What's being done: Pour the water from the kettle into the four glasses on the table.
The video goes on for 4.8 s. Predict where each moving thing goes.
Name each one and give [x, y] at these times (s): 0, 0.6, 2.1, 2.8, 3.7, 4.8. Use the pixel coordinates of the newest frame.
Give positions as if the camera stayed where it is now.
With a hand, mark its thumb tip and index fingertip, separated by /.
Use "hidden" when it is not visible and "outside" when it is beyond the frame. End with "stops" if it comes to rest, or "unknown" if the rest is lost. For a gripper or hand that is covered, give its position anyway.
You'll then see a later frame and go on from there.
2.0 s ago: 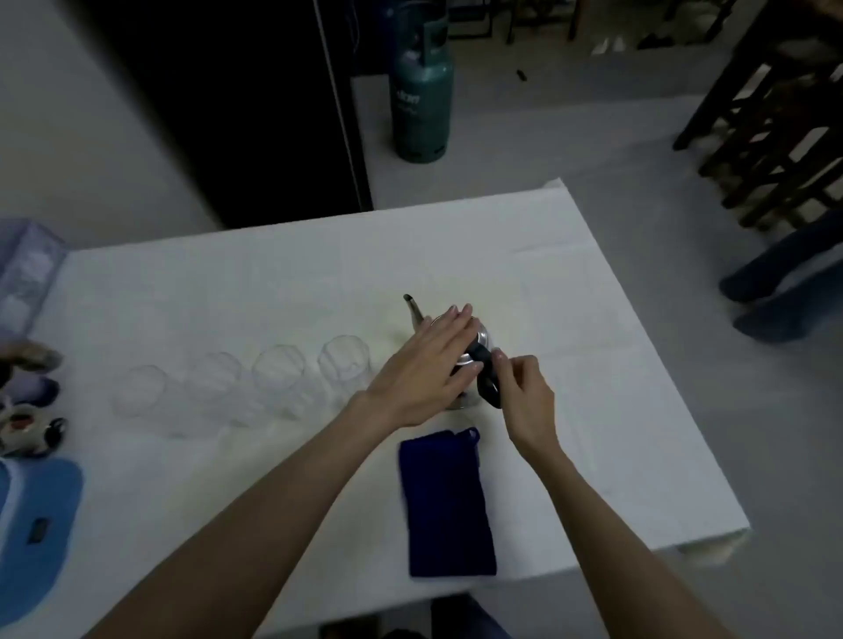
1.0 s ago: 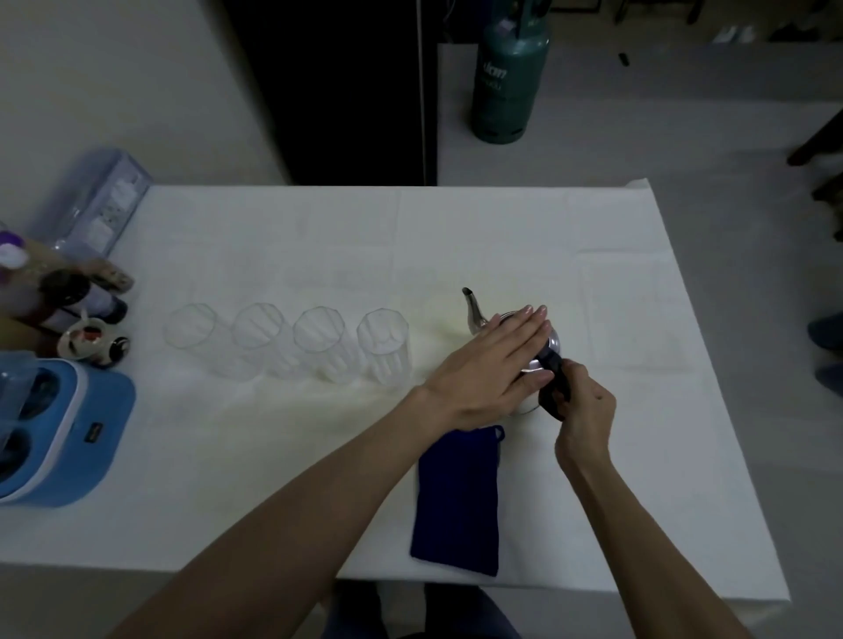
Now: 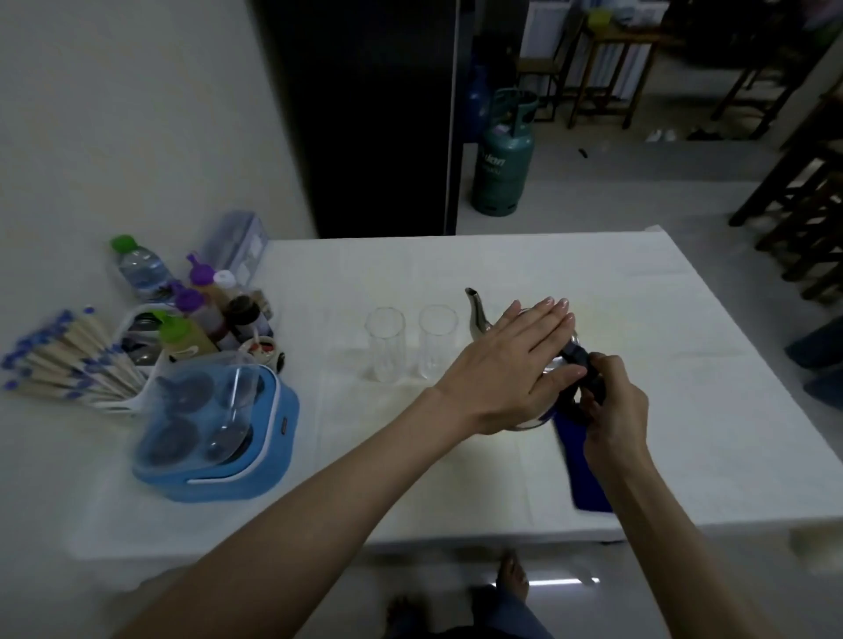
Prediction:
stainless steel kettle with black handle: [531, 373] [457, 375] [475, 370] [480, 364] stops
left hand: [573, 366]/[565, 316] [469, 345]/[460, 300] [469, 329]/[456, 290] [475, 325]/[459, 286] stops
right hand: [591, 358]/[580, 371] [487, 329]/[483, 358] [485, 302]/[485, 337] [486, 295]/[489, 331] stops

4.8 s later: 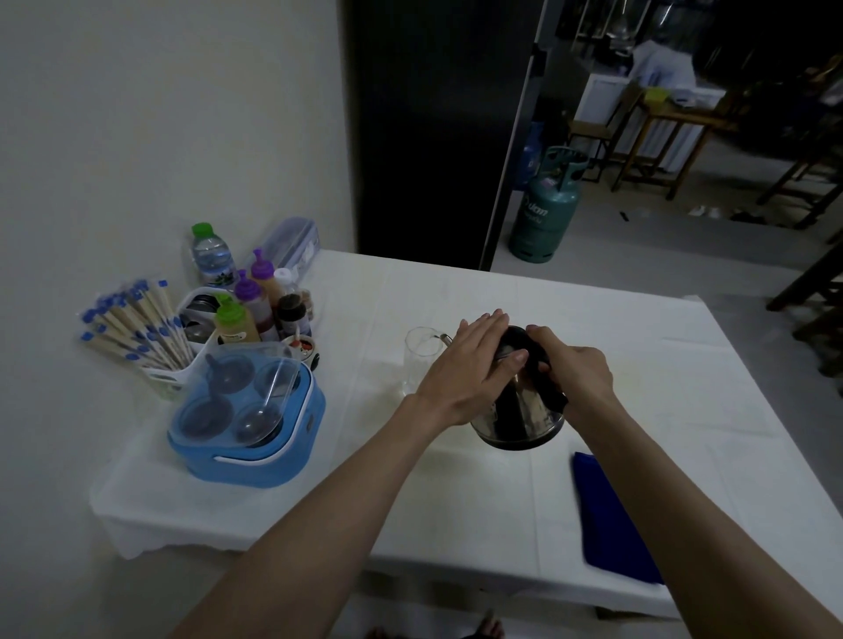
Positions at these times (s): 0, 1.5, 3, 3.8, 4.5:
stainless steel kettle with black handle: [515, 393] [503, 392] [594, 395] [605, 398] [604, 395]
left hand: [518, 350]/[503, 313] [515, 350]/[503, 314] [596, 353]/[568, 317] [606, 350]/[576, 316] [603, 349]/[574, 313]
right hand: [531, 323]/[531, 358] [526, 332]/[524, 359] [599, 320]/[600, 358] [607, 320]/[609, 360] [605, 316]/[608, 358]

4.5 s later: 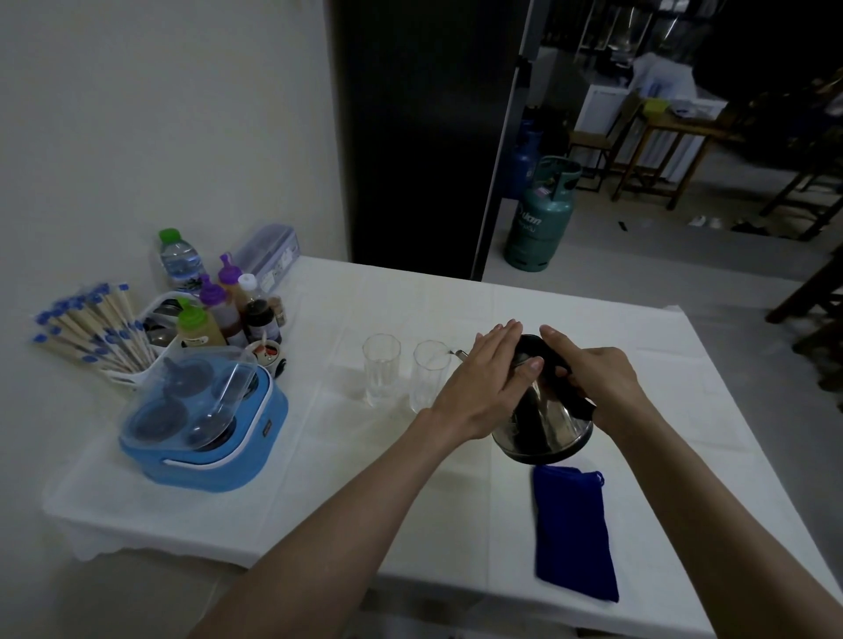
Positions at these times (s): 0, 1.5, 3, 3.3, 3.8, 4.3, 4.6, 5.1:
stainless steel kettle with black handle: [539, 404] [531, 406] [518, 401] [510, 403] [517, 414] [587, 412] [604, 406] [612, 404]
left hand: [535, 358]/[516, 322] [526, 358]/[511, 323] [519, 355]/[504, 321] [515, 357]/[505, 322] [549, 383]/[539, 337] [597, 372]/[574, 332] [602, 361]/[571, 325] [607, 358]/[573, 324]
right hand: [541, 325]/[546, 367] [533, 326]/[538, 369] [524, 323]/[529, 367] [524, 329]/[524, 371] [560, 363]/[558, 385] [600, 343]/[599, 379] [600, 326]/[603, 371] [604, 324]/[611, 369]

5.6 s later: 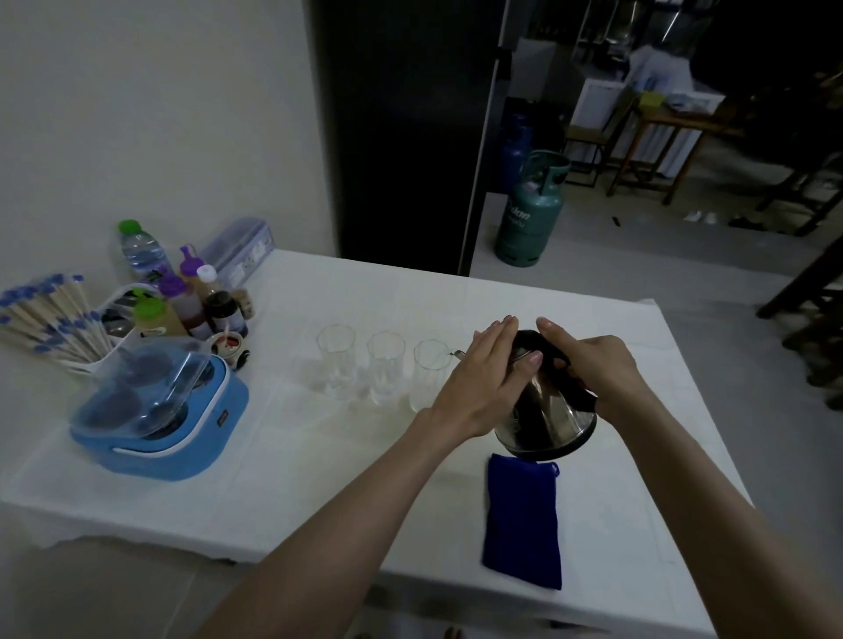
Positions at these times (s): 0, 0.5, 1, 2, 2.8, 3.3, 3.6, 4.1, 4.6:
stainless steel kettle with black handle: [543, 398] [539, 396] [537, 393] [535, 392] [534, 395] [528, 392] [526, 391] [521, 392] [523, 400]
left hand: [533, 353]/[512, 317] [530, 348]/[509, 312] [527, 346]/[506, 311] [526, 345]/[505, 310] [523, 348]/[504, 311] [518, 345]/[500, 311] [515, 344]/[498, 311] [517, 344]/[499, 311] [551, 359]/[533, 318]
right hand: [537, 317]/[547, 366] [532, 312]/[543, 361] [529, 308]/[540, 359] [528, 309]/[539, 360] [528, 310]/[542, 363] [521, 307]/[534, 356] [520, 306]/[532, 353] [522, 307]/[533, 356] [559, 337]/[559, 359]

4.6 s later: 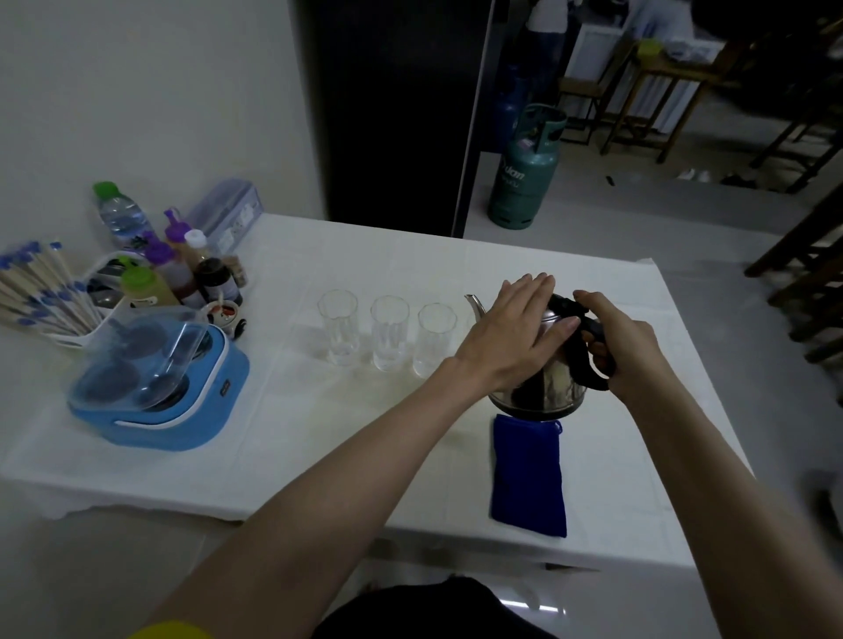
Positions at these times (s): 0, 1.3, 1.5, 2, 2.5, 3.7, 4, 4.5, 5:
stainless steel kettle with black handle: [536, 361] [598, 356] [600, 354] [602, 349] [604, 348] [604, 345] stops
left hand: [567, 318]/[546, 278] [586, 319]/[555, 285] [588, 316]/[556, 284] [586, 313]/[552, 279] [588, 309]/[553, 277] [587, 306]/[551, 275] stops
right hand: [574, 296]/[572, 319] [586, 280]/[597, 321] [587, 275]/[600, 318] [583, 268]/[599, 316] [582, 265]/[598, 310] [579, 262]/[599, 310] stops

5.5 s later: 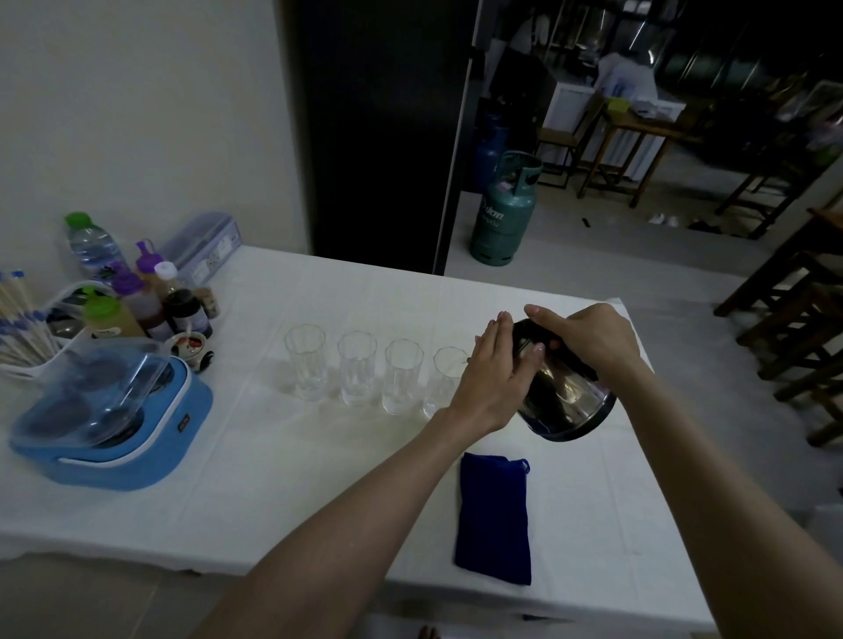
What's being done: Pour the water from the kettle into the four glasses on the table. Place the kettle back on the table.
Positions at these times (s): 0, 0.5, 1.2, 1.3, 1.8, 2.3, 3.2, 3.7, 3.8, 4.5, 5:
stainless steel kettle with black handle: [558, 382] [558, 382] [555, 381] [554, 381] [552, 381] [550, 384] [553, 408] [540, 400] stops
left hand: [538, 343]/[506, 312] [537, 345]/[504, 313] [533, 343]/[502, 313] [532, 342]/[501, 312] [530, 343]/[500, 312] [530, 347]/[500, 314] [581, 388]/[577, 350] [566, 396]/[564, 363] [565, 399]/[563, 366] [545, 421]/[548, 384] [413, 523]/[405, 483]
right hand: [529, 302]/[554, 348] [529, 303]/[553, 350] [524, 302]/[550, 348] [524, 302]/[549, 348] [523, 302]/[548, 351] [524, 305]/[548, 352] [621, 366]/[598, 410] [599, 380]/[586, 416] [596, 384]/[582, 417] [609, 425]/[598, 431] [454, 504]/[485, 475]

